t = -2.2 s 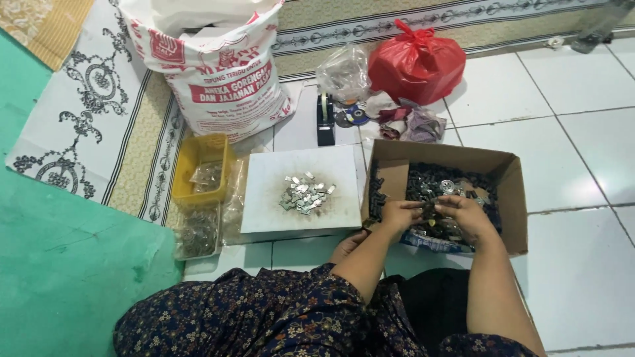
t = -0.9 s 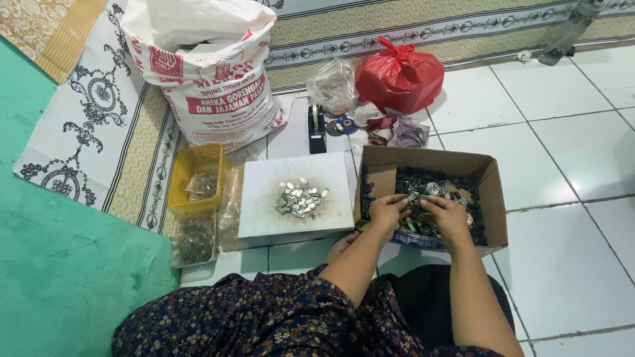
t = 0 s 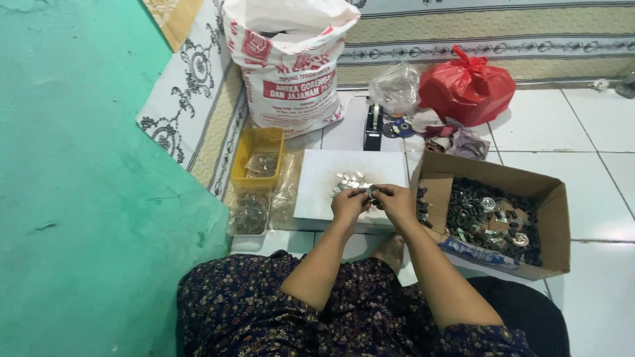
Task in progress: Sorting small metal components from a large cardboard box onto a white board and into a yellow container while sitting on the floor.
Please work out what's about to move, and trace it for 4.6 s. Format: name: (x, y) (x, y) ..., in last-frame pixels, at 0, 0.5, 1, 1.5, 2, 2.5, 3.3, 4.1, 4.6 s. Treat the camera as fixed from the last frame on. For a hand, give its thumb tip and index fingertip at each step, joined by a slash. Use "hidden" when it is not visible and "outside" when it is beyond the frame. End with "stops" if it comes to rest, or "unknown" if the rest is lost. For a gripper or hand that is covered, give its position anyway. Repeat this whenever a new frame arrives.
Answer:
left hand: (367, 194)/(365, 191) (352, 191)/(349, 181) (362, 190)/(360, 183) (353, 186)/(352, 179) (346, 185)/(345, 177) (346, 174)/(347, 164) (457, 189)/(455, 183) (468, 211)/(466, 200) (471, 214)/(472, 203)
right hand: (373, 194)/(377, 188) (376, 208)/(375, 192) (382, 203)/(383, 189) (385, 204)/(385, 189) (405, 196)/(406, 181) (403, 179)/(408, 162) (487, 191)/(492, 186) (484, 205)/(485, 209) (485, 223)/(489, 225)

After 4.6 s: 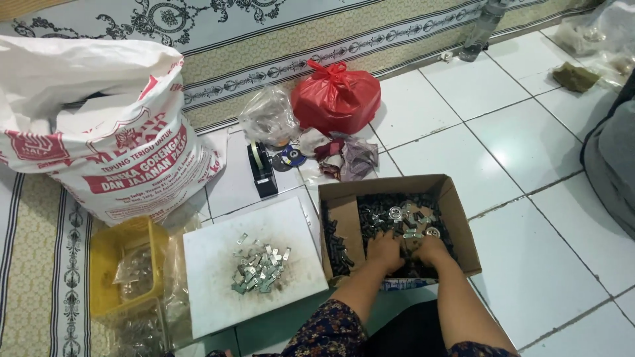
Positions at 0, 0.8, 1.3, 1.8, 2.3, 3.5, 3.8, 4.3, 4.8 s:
bunch of small metal plates: hidden (410, 231) (415, 232) (412, 236) (415, 236) (264, 277) (261, 274) (245, 273) hidden
left hand: (402, 259)/(398, 242) (409, 238)/(405, 228) (411, 239)/(408, 228) (410, 239)/(408, 234) (409, 240)/(403, 235) (261, 287)/(258, 279) (259, 285)/(255, 279) (230, 282)/(233, 272) (256, 289)/(257, 275)
right hand: (417, 253)/(421, 251) (411, 232)/(415, 230) (417, 237)/(423, 234) (416, 240)/(422, 235) (418, 240)/(424, 231) (268, 287)/(269, 268) (266, 287)/(264, 267) (267, 277)/(255, 266) (342, 268)/(337, 255)

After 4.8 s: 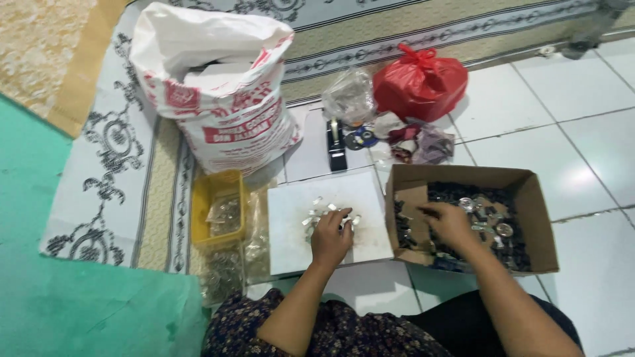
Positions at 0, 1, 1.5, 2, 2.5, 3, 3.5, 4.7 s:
left hand: (347, 222)/(350, 210) (439, 230)/(446, 216) (444, 217)/(450, 207) (442, 216)/(441, 208) (443, 219)/(441, 215) (425, 199)/(425, 190) (428, 199)/(431, 194) (435, 195)/(438, 189)
right hand: (427, 222)/(421, 210) (480, 215)/(479, 198) (478, 221)/(474, 199) (457, 213)/(447, 197) (455, 213)/(454, 205) (445, 210)/(441, 195) (443, 211)/(443, 202) (447, 203)/(448, 188)

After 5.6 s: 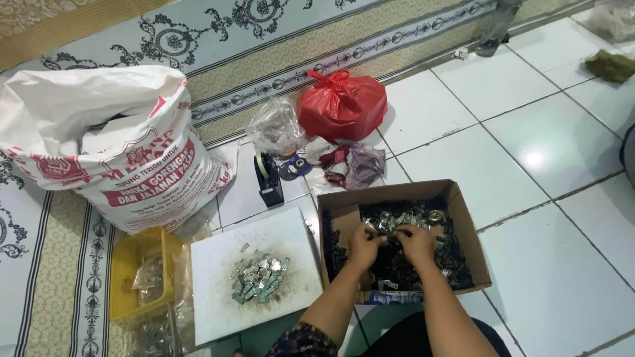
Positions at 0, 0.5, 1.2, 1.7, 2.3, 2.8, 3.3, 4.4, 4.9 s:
bunch of small metal plates: (385, 230) (397, 239) (410, 236) (335, 262) (250, 290) (246, 290) (246, 302) hidden hidden
left hand: (382, 239)/(375, 235) (395, 252)/(380, 233) (403, 245)/(404, 240) (333, 267)/(329, 260) (253, 294)/(251, 288) (253, 296)/(252, 290) (226, 309)/(226, 297) (313, 307)/(312, 298) (373, 263)/(373, 258)
right hand: (397, 235)/(397, 231) (403, 233)/(406, 227) (410, 237)/(417, 230) (335, 263)/(342, 248) (250, 297)/(251, 278) (246, 299)/(242, 279) (268, 291)/(269, 274) (396, 276)/(401, 263) (394, 262)/(393, 250)

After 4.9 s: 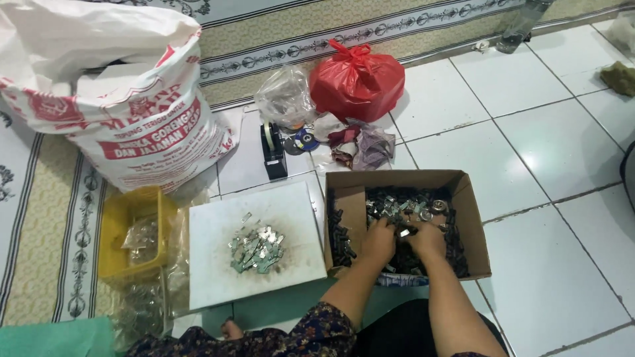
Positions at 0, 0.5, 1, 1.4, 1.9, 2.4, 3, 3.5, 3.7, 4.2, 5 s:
bunch of small metal plates: hidden hidden hidden (396, 219) (391, 217) (390, 215) (344, 236) (267, 273) (252, 272) (266, 263) hidden
left hand: (390, 235)/(390, 231) (391, 230)/(386, 230) (393, 228)/(389, 227) (390, 220)/(392, 221) (389, 220)/(381, 210) (389, 217)/(383, 213) (345, 241)/(341, 233) (262, 286)/(259, 268) (249, 283)/(245, 267) (246, 266)/(243, 251) (320, 256)/(323, 246)
right hand: (408, 238)/(408, 228) (408, 227)/(404, 226) (399, 219)/(403, 223) (401, 222)/(404, 222) (395, 221)/(398, 215) (393, 225)/(397, 212) (348, 244)/(351, 228) (270, 282)/(273, 268) (256, 278)/(259, 267) (282, 259)/(281, 249) (414, 237)/(418, 230)

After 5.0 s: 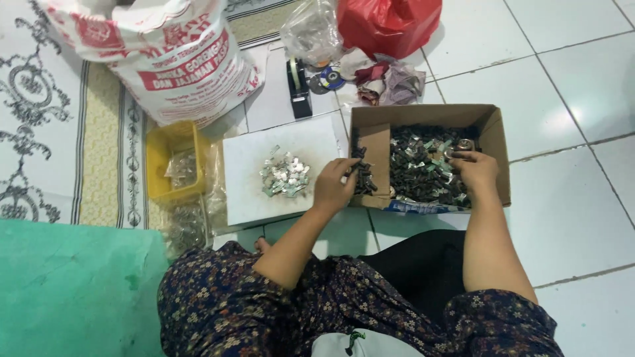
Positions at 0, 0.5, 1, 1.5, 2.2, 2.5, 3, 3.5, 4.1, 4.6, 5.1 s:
bunch of small metal plates: hidden hidden hidden (420, 155) (416, 164) (415, 161) (404, 165) (403, 163) (401, 161) hidden hidden
left hand: (355, 172)/(359, 160) (427, 182)/(430, 167) (420, 172)/(416, 171) (414, 155)/(411, 152) (416, 167)/(414, 157) (415, 164)/(412, 159) (406, 163)/(401, 160) (405, 165)/(403, 156) (405, 168)/(401, 157) (409, 150)/(412, 141) (405, 149)/(408, 146)
right hand: (452, 163)/(456, 156) (452, 178)/(456, 174) (443, 174)/(444, 170) (429, 162)/(432, 156) (420, 167)/(420, 158) (418, 169)/(419, 160) (418, 179)/(427, 175) (426, 175)/(427, 171) (442, 159)/(445, 156) (435, 161)/(435, 161) (433, 153)/(437, 151)

